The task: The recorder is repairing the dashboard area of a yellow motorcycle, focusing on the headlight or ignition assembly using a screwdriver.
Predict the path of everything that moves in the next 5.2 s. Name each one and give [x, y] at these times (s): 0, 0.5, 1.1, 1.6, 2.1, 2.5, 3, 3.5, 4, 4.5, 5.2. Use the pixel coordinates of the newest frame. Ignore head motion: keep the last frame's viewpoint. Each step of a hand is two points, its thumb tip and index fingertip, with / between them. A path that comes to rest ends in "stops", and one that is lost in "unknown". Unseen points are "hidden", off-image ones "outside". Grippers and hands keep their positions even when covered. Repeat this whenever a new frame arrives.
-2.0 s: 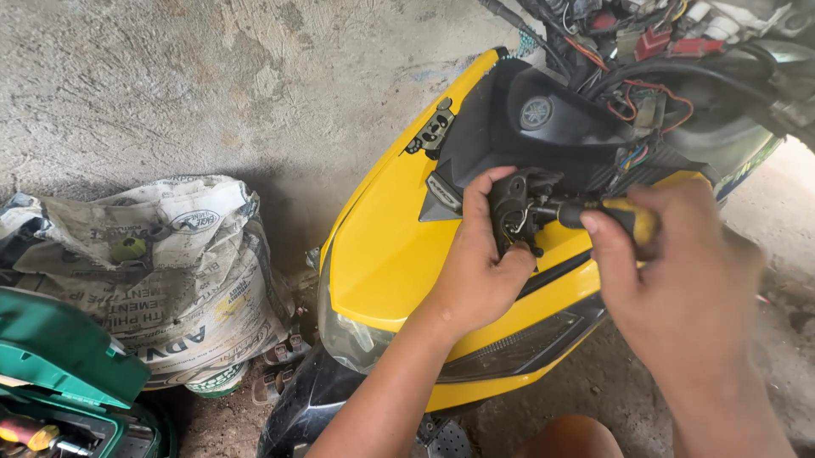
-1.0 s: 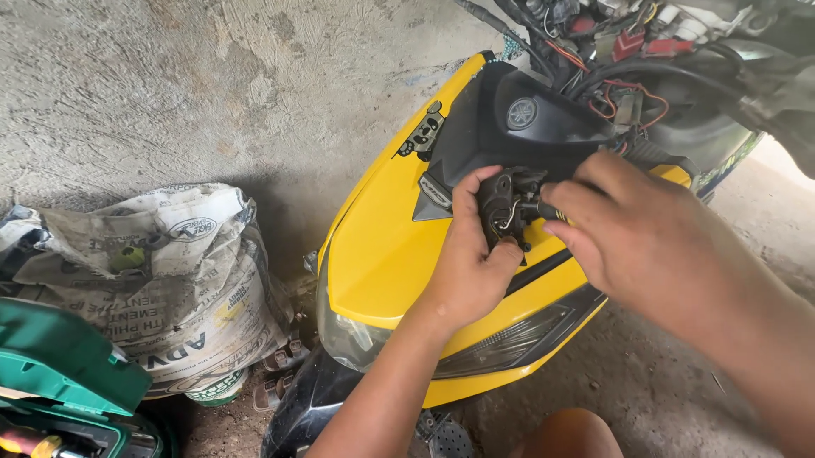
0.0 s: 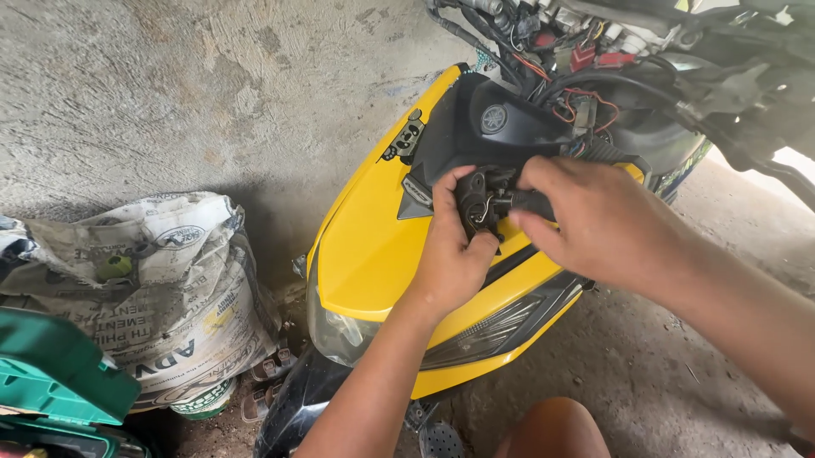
stubby black and yellow screwdriver: [527, 202] [533, 202] [572, 233] [567, 237] [539, 232] [536, 229] [524, 234] [497, 231] [531, 234] [545, 184] hidden
right hand: [519, 221]/[530, 190] [523, 217]/[532, 201] [562, 251]/[579, 220] [558, 252]/[556, 222] [533, 244]/[544, 217] [520, 249]/[536, 220] [507, 255]/[530, 231] [509, 250]/[519, 227] [522, 244]/[537, 227] [547, 206]/[544, 169] [533, 191]/[523, 164]

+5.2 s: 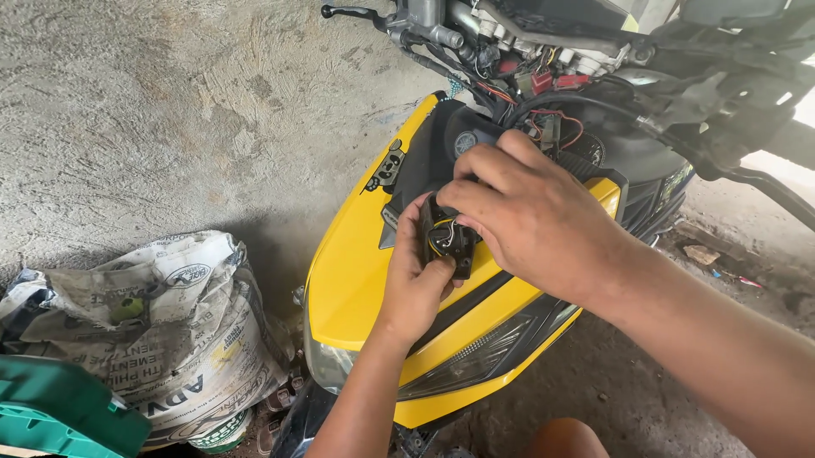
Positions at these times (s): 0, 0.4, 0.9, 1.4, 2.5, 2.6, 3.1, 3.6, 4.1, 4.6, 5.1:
black handlebar switch housing: [446, 237] [447, 239] [448, 238] [451, 250] [445, 252] [440, 241] [450, 241] [432, 256] [438, 249] [430, 247] [432, 244]
left hand: [447, 264]/[434, 196] [448, 262]/[433, 195] [455, 263]/[437, 199] [453, 262]/[434, 203] [453, 256]/[435, 206] [461, 256]/[433, 203] [456, 260]/[436, 202] [462, 247]/[443, 207] [455, 257]/[428, 199] [461, 249]/[438, 201] [467, 245]/[446, 198]
right hand: [463, 225]/[448, 201] [463, 228]/[446, 202] [466, 216]/[457, 189] [426, 209]/[459, 181] [431, 224]/[457, 198] [461, 230]/[458, 192] [491, 231]/[475, 200] [457, 234]/[437, 201] [441, 233]/[447, 213] [451, 245]/[434, 207] [434, 225]/[444, 209]

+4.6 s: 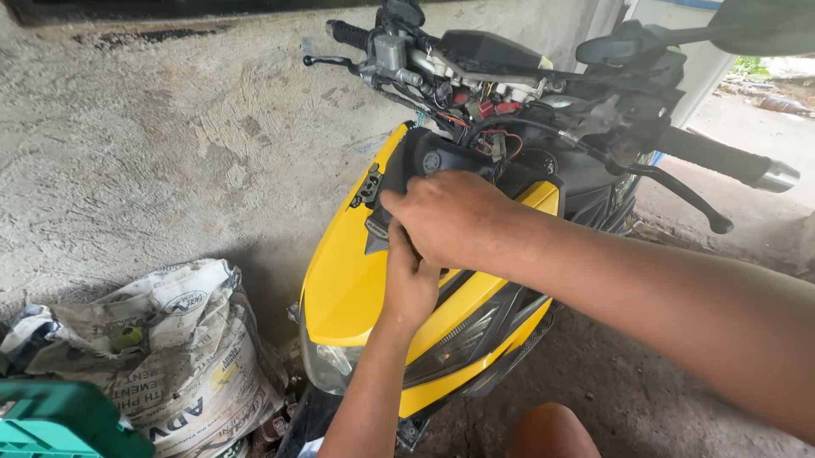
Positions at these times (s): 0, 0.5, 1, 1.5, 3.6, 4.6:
black handlebar switch housing: [411, 247] [413, 244] [414, 241] [416, 239] [456, 210] [490, 211]
stubby black and yellow screwdriver: hidden [409, 216] [408, 216] [464, 216] hidden [512, 259]
left hand: [438, 245]/[415, 207] [442, 242]/[422, 204] [447, 241]/[428, 206] [434, 253]/[412, 206] [489, 238]/[429, 184] [503, 222]/[478, 173]
right hand: [426, 239]/[409, 209] [410, 223]/[417, 209] [408, 219]/[418, 210] [444, 229]/[456, 211] unknown

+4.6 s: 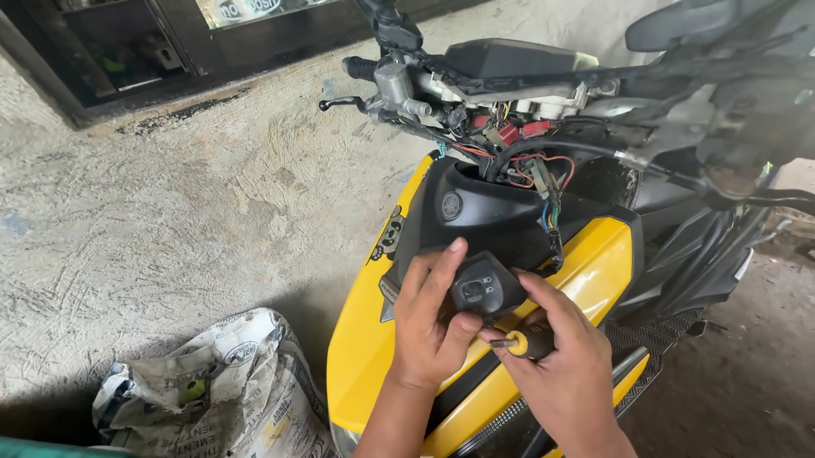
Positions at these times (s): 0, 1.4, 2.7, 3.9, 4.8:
black handlebar switch housing: [485, 286] [472, 304] [480, 306] [473, 306] [466, 285]
stubby black and yellow screwdriver: [526, 342] [512, 357] [542, 308] [472, 321] [465, 300]
left hand: [483, 318]/[460, 243] [450, 314]/[471, 270] [490, 333]/[469, 272] [456, 320]/[471, 292] [444, 292]/[473, 276]
right hand: [490, 337]/[525, 274] [471, 338]/[509, 287] [521, 331]/[563, 302] [722, 253]/[699, 248] [634, 173]/[624, 173]

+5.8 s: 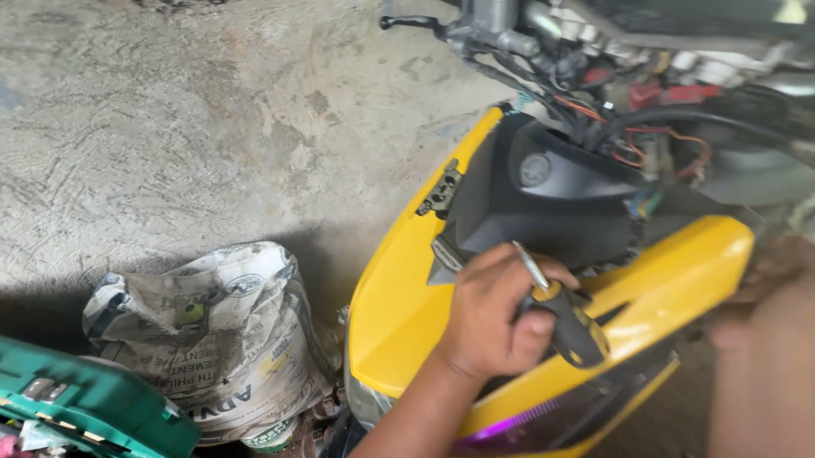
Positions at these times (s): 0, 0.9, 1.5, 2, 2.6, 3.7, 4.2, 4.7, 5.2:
black handlebar switch housing: [569, 301] [580, 324] [583, 329] [584, 325] [583, 330] [622, 308] [622, 312] [603, 306] [604, 305]
stubby black and yellow screwdriver: [563, 318] [663, 408] [611, 408] [618, 405] [659, 412] [695, 404] [689, 401] [684, 401] [679, 402]
left hand: [555, 313]/[558, 285] [592, 356]/[557, 282] [607, 371]/[575, 278] [603, 371]/[571, 273] [569, 328]/[552, 270] [640, 316]/[609, 257] [670, 418]/[603, 241] [635, 412]/[573, 238] [633, 411]/[569, 235]

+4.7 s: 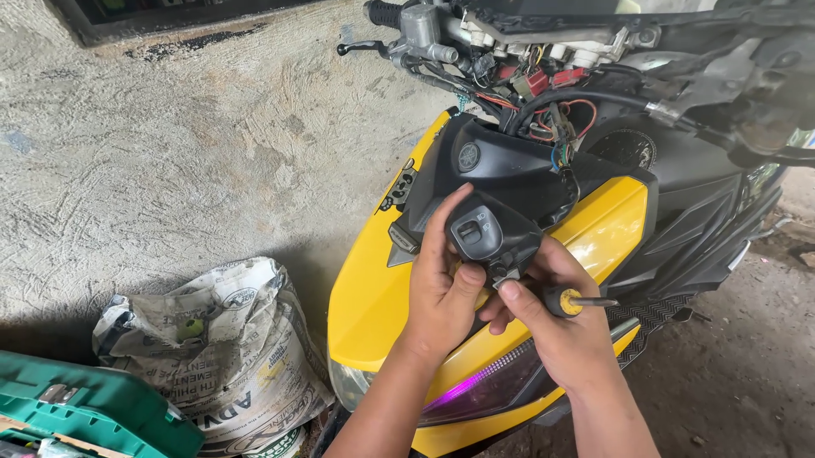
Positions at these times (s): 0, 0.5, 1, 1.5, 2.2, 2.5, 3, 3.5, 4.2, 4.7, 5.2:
black handlebar switch housing: [492, 234] [491, 233] [489, 233] [491, 235] [493, 233] [493, 232] [493, 230] [491, 232] [504, 239] [501, 239] [510, 238]
stubby black and yellow screwdriver: [568, 302] [564, 303] [561, 300] [559, 302] [558, 297] [558, 294] [558, 294] [552, 289] [566, 306] [587, 293] [568, 292]
left hand: [477, 276]/[466, 190] [475, 275]/[462, 188] [472, 275]/[461, 188] [471, 278]/[462, 190] [477, 275]/[465, 187] [474, 275]/[463, 189] [470, 277]/[461, 190] [470, 264]/[459, 192] [489, 267]/[487, 205] [477, 266]/[480, 202] [497, 262]/[493, 207]
right hand: [505, 282]/[502, 252] [507, 283]/[504, 245] [502, 281]/[503, 245] [501, 283]/[502, 247] [502, 283]/[504, 249] [501, 280]/[506, 246] [502, 279]/[508, 242] [493, 280]/[505, 248] [500, 273]/[535, 218] [536, 262]/[534, 213] [509, 265]/[525, 206]

